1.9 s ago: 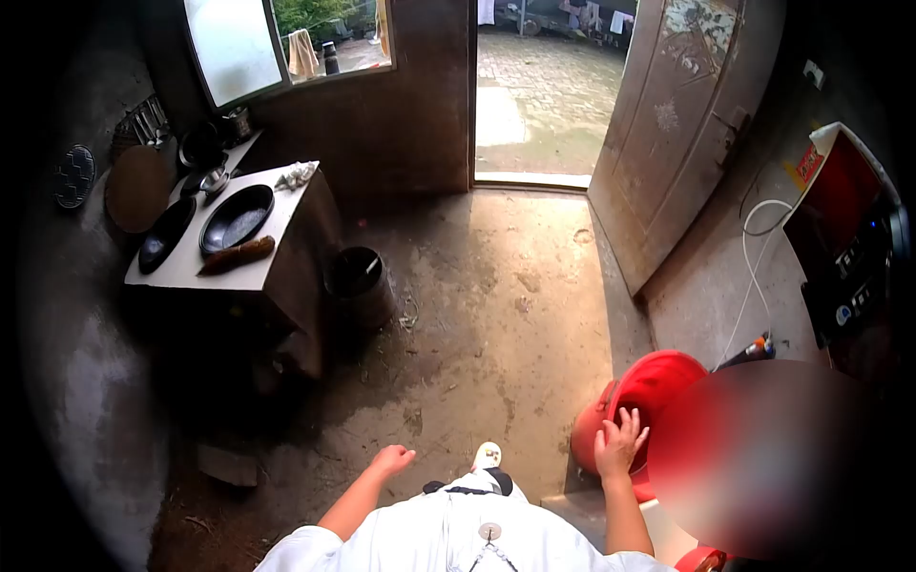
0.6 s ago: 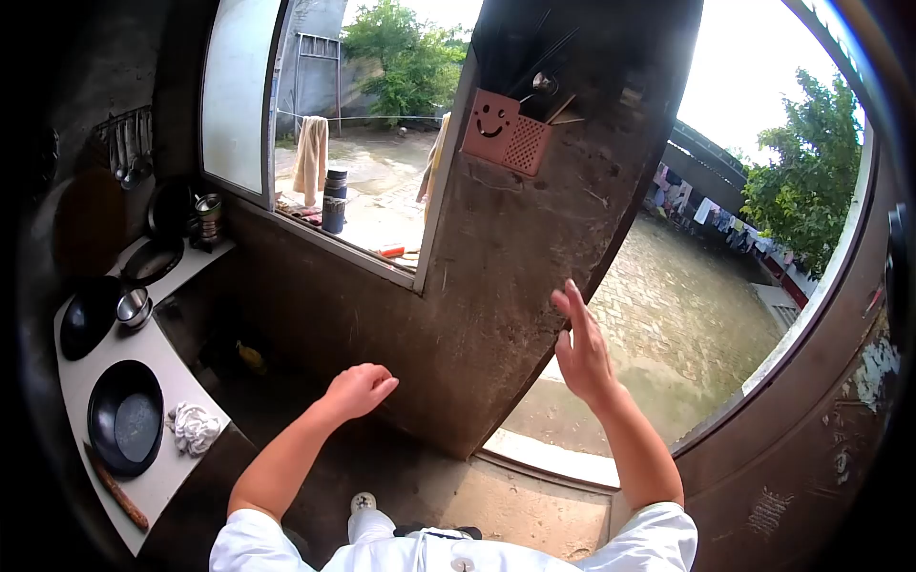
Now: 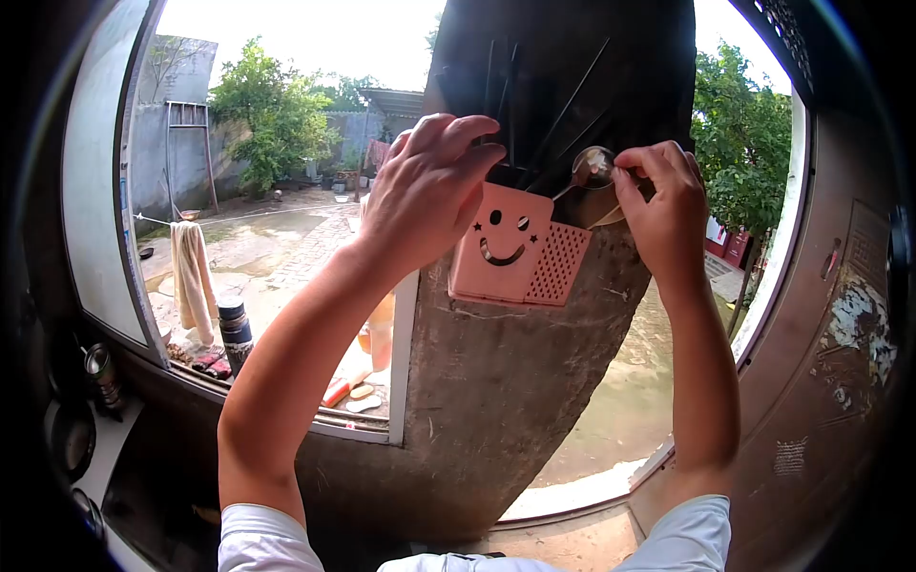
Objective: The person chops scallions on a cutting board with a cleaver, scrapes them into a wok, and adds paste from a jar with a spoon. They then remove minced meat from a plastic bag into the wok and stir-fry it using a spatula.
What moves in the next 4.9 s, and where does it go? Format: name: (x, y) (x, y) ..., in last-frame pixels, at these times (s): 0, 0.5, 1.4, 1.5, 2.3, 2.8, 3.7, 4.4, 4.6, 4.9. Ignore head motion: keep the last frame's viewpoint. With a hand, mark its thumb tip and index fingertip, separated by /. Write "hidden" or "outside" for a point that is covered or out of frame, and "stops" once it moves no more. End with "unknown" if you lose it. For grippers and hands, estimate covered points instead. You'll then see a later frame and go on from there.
bunch of black chopsticks: (508, 122) (522, 116) (513, 96) (509, 99) (509, 100) (509, 100) (509, 104) (509, 106) (507, 106) (503, 91)
left hand: (477, 178)/(497, 153) (529, 218)/(529, 202) (495, 196)/(505, 179) (495, 196)/(505, 179) unknown
right hand: (626, 173)/(631, 167) (609, 167)/(620, 151) (546, 169)/(563, 156) (542, 170)/(562, 162) (553, 172)/(545, 164) (555, 167)/(540, 161) (557, 141)/(560, 140) (549, 136)/(557, 136) (553, 131)/(561, 130) (557, 131)/(559, 129)

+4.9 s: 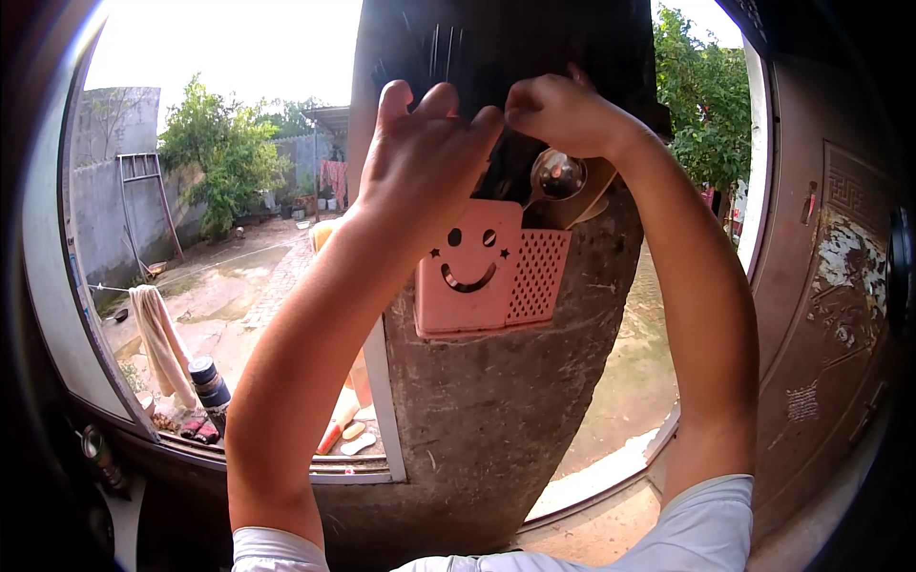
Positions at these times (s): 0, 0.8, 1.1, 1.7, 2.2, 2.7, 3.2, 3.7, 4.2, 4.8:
metal spoon: hidden (522, 121) (625, 63) (596, 453) outside hidden hidden hidden hidden hidden
left hand: (462, 155)/(487, 127) (463, 164)/(499, 130) (481, 179)/(513, 130) (544, 485)/(582, 461) outside unknown
right hand: (512, 119)/(514, 116) (560, 42)/(560, 51) (722, 58)/(709, 57) (672, 452)/(676, 447) (704, 561)/(675, 564) unknown

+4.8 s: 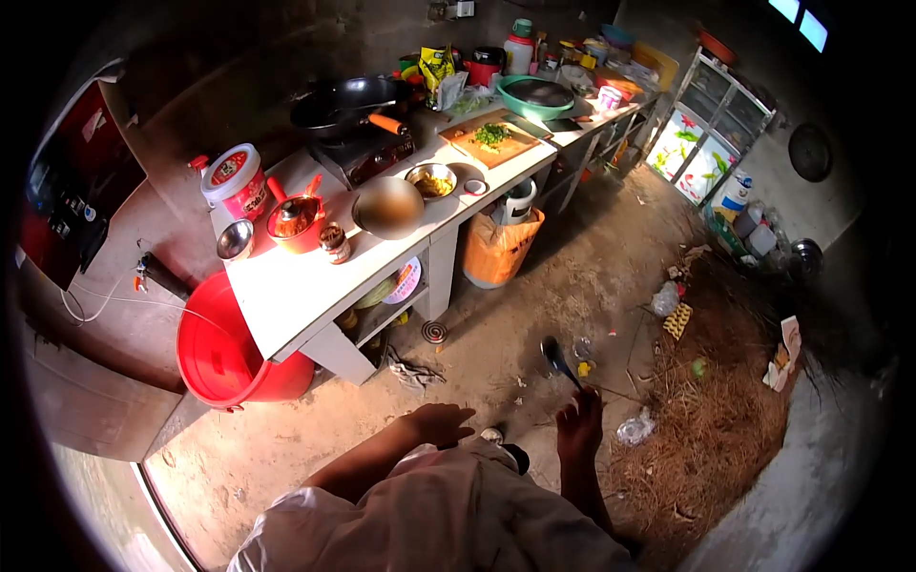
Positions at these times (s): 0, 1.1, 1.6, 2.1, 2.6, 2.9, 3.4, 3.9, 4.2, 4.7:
metal spoon: (563, 365) (489, 150) (482, 161) stops
long-handled metal spatula: hidden (368, 107) (368, 107) (368, 107) (363, 106) (367, 107) (390, 100) (382, 102) stops
left hand: (472, 432)/(475, 411) (453, 212)/(452, 212) (444, 173)/(446, 180) (384, 121)/(400, 128) (400, 122)/(399, 127) stops
right hand: (601, 399)/(588, 391) (512, 158)/(506, 158) (499, 168)/(502, 172) (501, 158)/(510, 167) (386, 104)/(386, 98) (390, 99)/(391, 99) (424, 87)/(424, 88) (410, 88)/(410, 88) stops

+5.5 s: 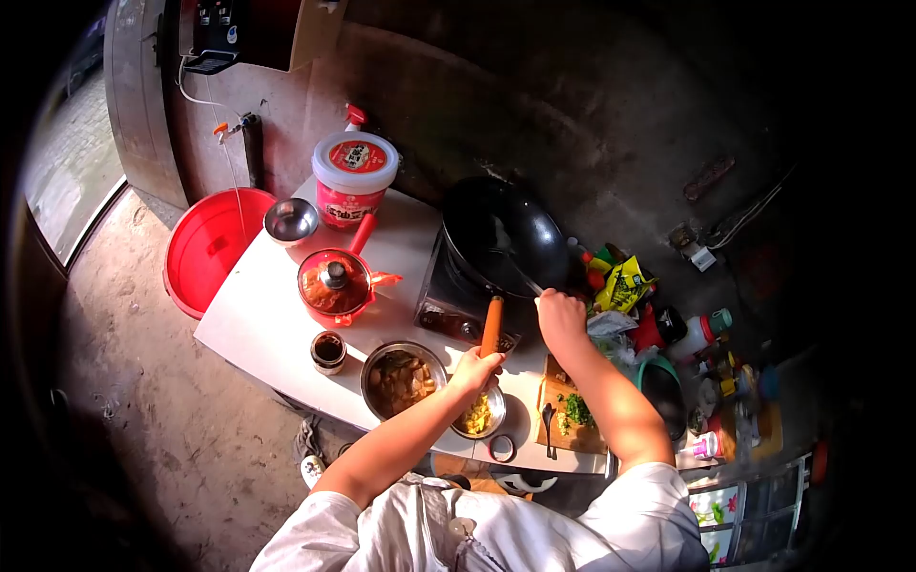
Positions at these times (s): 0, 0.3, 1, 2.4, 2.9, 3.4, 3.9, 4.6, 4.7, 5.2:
long-handled metal spatula: (527, 277) (538, 303) (552, 267) (539, 320) (541, 331) (562, 350) (432, 426) (424, 408) (424, 408) (412, 407)
left hand: (504, 353)/(498, 357) (505, 352)/(499, 355) (494, 359)/(488, 362) (306, 447)/(314, 454) (312, 460)/(321, 466) (336, 479)/(344, 485) (396, 528)/(402, 530) (420, 535)/(424, 535) (430, 528)/(432, 528) (510, 500)/(506, 502)
right hand: (546, 298)/(551, 303) (562, 329)/(579, 336) (562, 283)/(573, 289) (556, 376)/(568, 388) (549, 378)/(561, 390) (573, 437)/(559, 455) (479, 474)/(477, 489) (479, 453)/(469, 460) (481, 455)/(466, 459) (573, 468)/(578, 466)

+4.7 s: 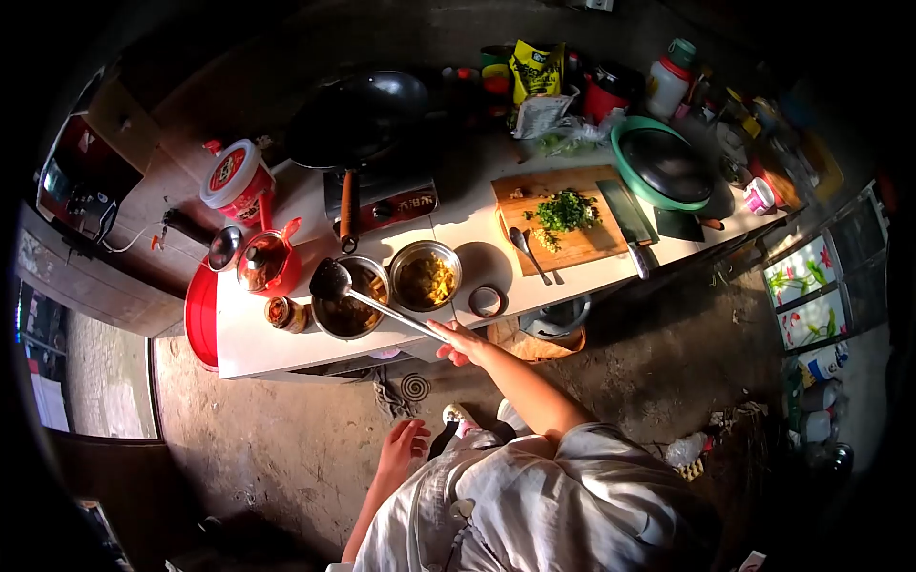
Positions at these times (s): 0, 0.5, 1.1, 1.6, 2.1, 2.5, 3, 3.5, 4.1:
steel cleaver: (625, 214) (625, 214) (625, 202) (590, 188) (627, 211) (593, 221) (596, 224) (537, 131) (406, 89)
pile of chopped scallions and aromatics: (565, 213) (565, 213) (565, 213) (556, 218) (555, 226) (555, 226) (563, 219) (521, 116) (349, 136)
left hand: (411, 424)/(421, 424) (489, 359)/(493, 362) (572, 256)/(544, 243) (569, 223)/(534, 211) (585, 210)/(549, 190) (596, 208)/(579, 188) (593, 210)/(589, 198) (537, 109)/(529, 96) (400, 27)/(393, 24)
right hand: (430, 322)/(437, 333) (577, 285)/(582, 280) (649, 246)/(650, 229) (629, 218)/(630, 210) (655, 238)/(657, 247) (614, 251)/(612, 261) (611, 252)/(610, 264) (563, 159)/(562, 173) (424, 92)/(422, 105)

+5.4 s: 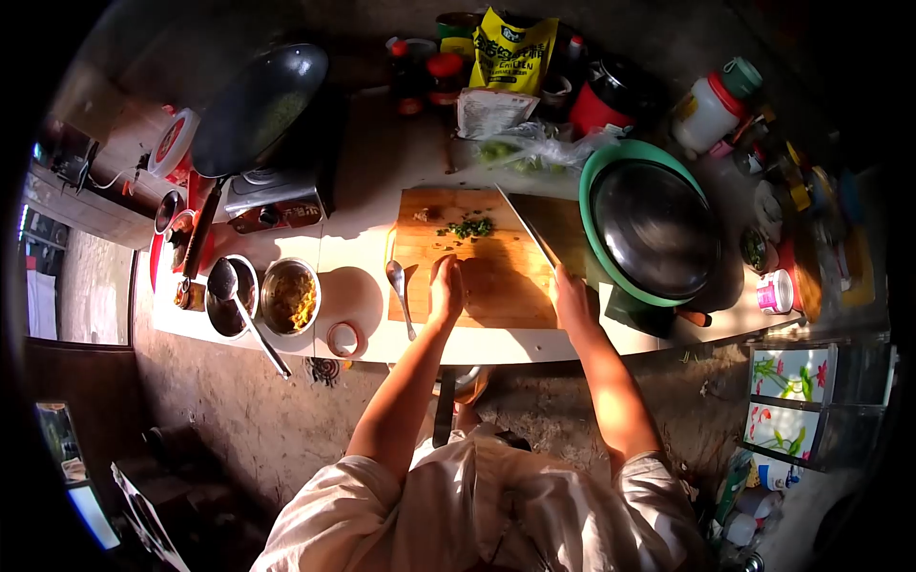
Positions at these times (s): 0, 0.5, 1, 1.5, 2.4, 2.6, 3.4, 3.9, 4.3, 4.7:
steel cleaver: (525, 225) (480, 236) (560, 264) (550, 274) (537, 283) (578, 311) (470, 288) (414, 210) (231, 100) (187, 99)
left hand: (452, 265)/(454, 256) (443, 284)/(438, 267) (445, 256)/(424, 236) (466, 276)/(453, 248) (477, 280)/(448, 245) (462, 285)/(433, 259) (480, 264)/(456, 233) (420, 178)/(405, 147) (243, 92)/(247, 87) (196, 46)/(226, 53)
right hand: (551, 280)/(559, 277) (539, 284)/(543, 275) (586, 326)/(594, 311) (569, 339)/(579, 321) (553, 360)/(561, 351) (575, 372)/(572, 382) (476, 338)/(472, 348) (424, 285)/(418, 300) (243, 130)/(250, 147) (202, 134)/(209, 151)

